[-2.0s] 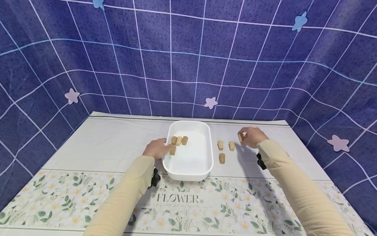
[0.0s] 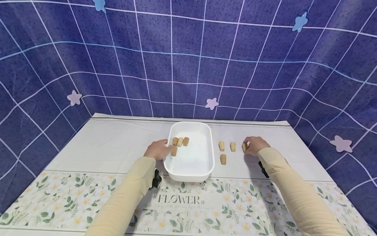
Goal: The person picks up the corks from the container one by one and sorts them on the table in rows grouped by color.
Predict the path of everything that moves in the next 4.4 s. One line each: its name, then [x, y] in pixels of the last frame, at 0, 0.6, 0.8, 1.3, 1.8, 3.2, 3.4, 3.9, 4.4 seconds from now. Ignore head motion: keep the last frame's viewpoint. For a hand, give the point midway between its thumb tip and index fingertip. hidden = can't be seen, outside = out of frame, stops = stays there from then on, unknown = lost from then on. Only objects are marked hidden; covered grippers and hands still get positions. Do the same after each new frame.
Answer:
right hand: [241, 149] [240, 149] [241, 148] [236, 139] [220, 131] [177, 143] [176, 145] [171, 150] [172, 152]

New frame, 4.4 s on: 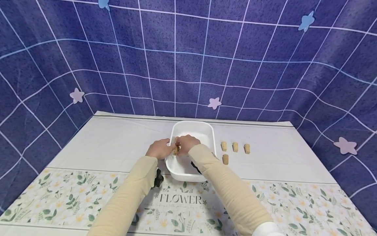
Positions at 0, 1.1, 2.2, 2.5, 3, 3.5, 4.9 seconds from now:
brown cork: [176, 150] [183, 142] [197, 136] [205, 135] [216, 135] [227, 141] [237, 159]
right hand: [174, 152] [180, 145] [193, 137] [201, 136] [213, 136] [224, 142] [234, 161]

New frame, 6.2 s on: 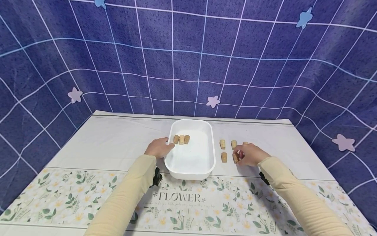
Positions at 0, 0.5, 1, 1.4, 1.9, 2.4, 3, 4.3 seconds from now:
right hand: [231, 161] [232, 160] [232, 160] [231, 150] [223, 141] [209, 135] [191, 133] [184, 137]

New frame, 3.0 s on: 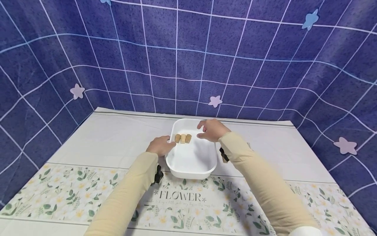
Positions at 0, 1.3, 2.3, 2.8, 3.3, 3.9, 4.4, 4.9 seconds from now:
brown cork: [188, 138] [188, 138] [188, 138] [189, 137] [191, 132] [198, 128] [208, 129] [222, 133]
right hand: [194, 132] [186, 136] [185, 141] [186, 139] [188, 132] [195, 128] [205, 130] [218, 133]

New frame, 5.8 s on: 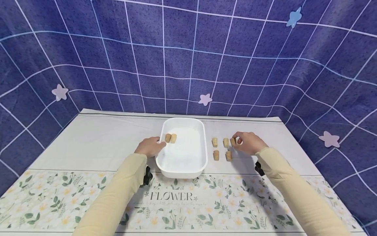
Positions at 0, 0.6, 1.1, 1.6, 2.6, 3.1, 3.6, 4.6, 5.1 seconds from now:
brown cork: [233, 142] [240, 150] [240, 156] stops
right hand: [229, 143] [236, 153] [237, 158] stops

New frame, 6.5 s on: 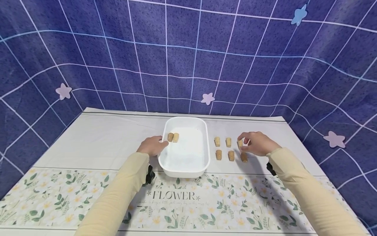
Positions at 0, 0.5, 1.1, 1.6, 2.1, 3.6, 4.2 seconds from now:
right hand: [235, 145] [226, 140] [210, 135] [196, 133] [185, 132] [174, 137] [172, 140]

